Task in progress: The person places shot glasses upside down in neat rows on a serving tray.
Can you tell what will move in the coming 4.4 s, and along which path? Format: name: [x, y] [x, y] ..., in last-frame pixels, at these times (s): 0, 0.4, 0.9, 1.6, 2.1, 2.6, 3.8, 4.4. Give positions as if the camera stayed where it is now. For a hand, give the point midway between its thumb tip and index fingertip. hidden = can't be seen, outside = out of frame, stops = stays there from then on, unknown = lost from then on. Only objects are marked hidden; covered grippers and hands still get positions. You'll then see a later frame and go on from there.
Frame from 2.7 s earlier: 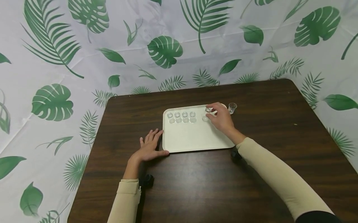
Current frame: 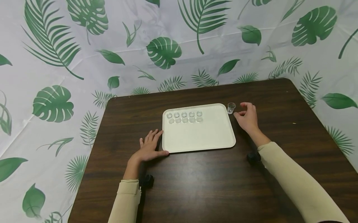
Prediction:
clear shot glass: [231, 108] [231, 108] [231, 108] [234, 109] [240, 106] [241, 103] [208, 115] [207, 116]
right hand: [240, 109] [234, 109] [233, 110] [235, 111] [240, 107] [246, 104] [209, 112] [208, 113]

